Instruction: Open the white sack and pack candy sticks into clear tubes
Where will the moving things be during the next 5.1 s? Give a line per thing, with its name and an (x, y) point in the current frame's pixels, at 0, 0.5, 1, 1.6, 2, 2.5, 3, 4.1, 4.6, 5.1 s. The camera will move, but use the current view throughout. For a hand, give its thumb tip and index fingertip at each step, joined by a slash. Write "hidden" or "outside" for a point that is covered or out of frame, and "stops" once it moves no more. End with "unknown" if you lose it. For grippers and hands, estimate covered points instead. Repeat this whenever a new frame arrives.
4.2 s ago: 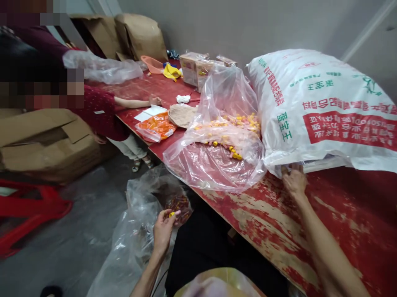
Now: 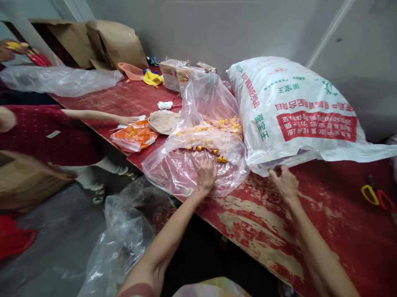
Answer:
pink candy stick with yellow cap: hidden (221, 163) (237, 201) (259, 226) (274, 235) (208, 228) (151, 221) hidden hidden hidden
clear plastic tube: hidden (263, 195) (249, 206) (264, 229) (278, 238) (211, 228) (156, 219) hidden hidden hidden
pink candy stick with yellow cap: hidden hidden hidden hidden hidden hidden hidden (226, 178) (259, 217) (274, 236)
clear plastic tube: hidden hidden hidden hidden hidden hidden hidden (262, 190) (265, 222) (278, 238)
left hand: (213, 167)/(214, 163) (221, 167)/(221, 165) (236, 202)/(233, 197) (254, 229)/(262, 229) (246, 223)/(252, 217) (243, 224)/(249, 221) (161, 215)/(159, 214) (228, 179)/(225, 176) (258, 218)/(256, 213) (265, 234)/(272, 232)
right hand: (270, 170)/(273, 169) (260, 195)/(256, 191) (254, 210)/(249, 205) (261, 229)/(261, 230) (278, 239)/(277, 242) (250, 230)/(248, 228) (259, 188)/(261, 180) (265, 199)/(262, 191) (268, 228)/(260, 217) (274, 236)/(271, 233)

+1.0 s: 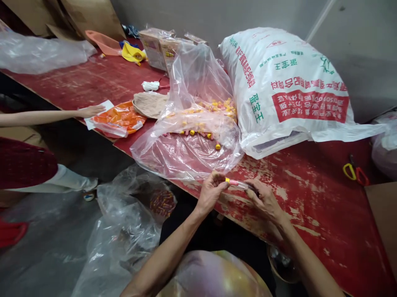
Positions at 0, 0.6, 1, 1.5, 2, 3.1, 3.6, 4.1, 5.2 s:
pink candy stick with yellow cap: (231, 181) (251, 204) (265, 211) (203, 208) (147, 206) hidden hidden hidden hidden
clear plastic tube: (243, 186) (256, 205) (268, 213) (206, 208) (151, 204) hidden hidden hidden hidden
pink candy stick with yellow cap: hidden hidden hidden hidden hidden (221, 161) (252, 195) (264, 211) (216, 191)
clear plastic tube: hidden hidden hidden hidden hidden (255, 172) (257, 199) (268, 213) (223, 193)
left hand: (230, 183)/(227, 179) (247, 206)/(254, 205) (240, 201)/(245, 196) (237, 202)/(242, 200) (156, 200)/(154, 198) (223, 162)/(219, 159) (251, 196)/(250, 192) (257, 210)/(263, 208) (218, 190)/(216, 187)
right hand: (247, 190)/(243, 185) (253, 206)/(253, 206) (268, 214)/(267, 216) (243, 207)/(241, 206) (252, 169)/(254, 162) (257, 179)/(255, 173) (260, 204)/(252, 195) (264, 211)/(262, 209) (283, 165)/(283, 159)

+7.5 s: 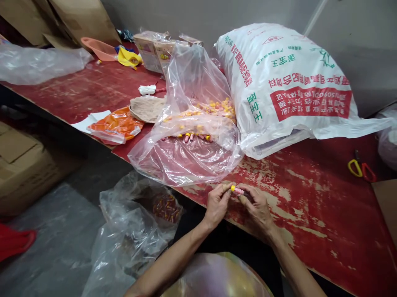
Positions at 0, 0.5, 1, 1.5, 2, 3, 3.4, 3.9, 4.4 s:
pink candy stick with yellow cap: (236, 190) (221, 194) (205, 199) (189, 203) hidden hidden hidden hidden hidden
clear plastic tube: (241, 192) (223, 195) (205, 197) (185, 200) hidden hidden hidden hidden hidden
pink candy stick with yellow cap: hidden hidden hidden hidden hidden (223, 164) (239, 188) (263, 212) hidden
clear plastic tube: hidden hidden hidden hidden hidden (250, 185) (244, 191) hidden hidden
left hand: (234, 191)/(239, 187) (247, 209)/(252, 203) (239, 199)/(243, 193) (187, 198)/(189, 197) (158, 181)/(162, 178) (225, 166)/(222, 166) (236, 186)/(241, 191) (248, 206)/(252, 203) (238, 187)/(243, 187)

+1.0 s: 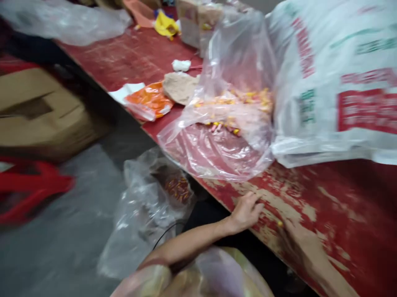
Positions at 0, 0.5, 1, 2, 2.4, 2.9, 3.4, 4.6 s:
pink candy stick with yellow cap: (229, 197) (212, 197) hidden hidden hidden hidden hidden hidden
clear plastic tube: (234, 198) (217, 197) hidden hidden hidden hidden hidden hidden
pink candy stick with yellow cap: hidden hidden hidden (260, 168) (270, 198) (285, 227) hidden hidden
clear plastic tube: hidden hidden hidden (282, 197) (274, 203) hidden hidden hidden
left hand: (263, 207)/(269, 203) (212, 192)/(212, 190) (186, 167)/(189, 164) (263, 171)/(256, 170) (269, 196)/(272, 202) (273, 218)/(277, 216) (266, 195)/(271, 196) (218, 134)/(222, 134)

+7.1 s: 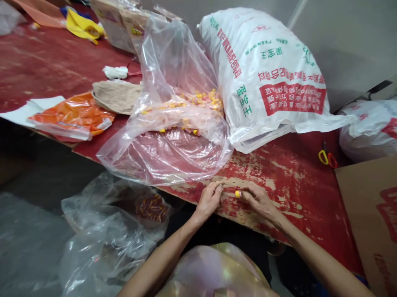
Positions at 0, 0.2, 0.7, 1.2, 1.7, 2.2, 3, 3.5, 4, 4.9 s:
pink candy stick with yellow cap: (239, 194) (231, 194) (224, 195) (233, 193) (190, 204) (141, 216) hidden hidden hidden hidden
clear plastic tube: (244, 196) (236, 195) (229, 197) (238, 194) (193, 204) (145, 214) hidden hidden hidden hidden
pink candy stick with yellow cap: hidden hidden hidden hidden hidden hidden (181, 127) (223, 170) (235, 190) (243, 199)
clear plastic tube: hidden hidden hidden hidden hidden hidden (255, 171) (238, 180) (239, 192) (247, 202)
left hand: (223, 185)/(226, 182) (220, 191)/(223, 187) (223, 195)/(226, 193) (220, 196)/(221, 184) (224, 196)/(226, 192) (143, 214)/(142, 212) (185, 128)/(186, 130) (222, 171)/(216, 169) (232, 190)/(237, 187) (238, 201)/(244, 206)
right hand: (242, 193)/(240, 195) (239, 196)/(235, 191) (232, 201)/(226, 197) (234, 196)/(232, 197) (225, 203)/(219, 202) unknown

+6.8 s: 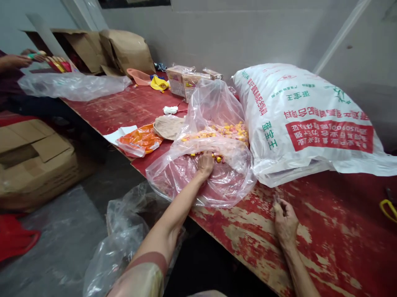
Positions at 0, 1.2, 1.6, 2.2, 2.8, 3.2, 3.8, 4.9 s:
pink candy stick with yellow cap: hidden (250, 226) (266, 241) (267, 235) (172, 224) hidden hidden hidden
clear plastic tube: (277, 199) (257, 230) (271, 243) (272, 238) hidden hidden hidden hidden
left hand: (211, 157)/(213, 154) (246, 224)/(245, 223) (249, 233)/(255, 233) (249, 215)/(252, 213) (175, 231)/(178, 225) (214, 166)/(216, 166) (218, 185)/(216, 183) (249, 233)/(258, 238)
right hand: (276, 202)/(276, 199) (257, 236)/(249, 223) (266, 242)/(265, 242) (266, 237)/(266, 240) (285, 169)/(287, 170) (279, 172)/(283, 171) (255, 202)/(259, 196) unknown

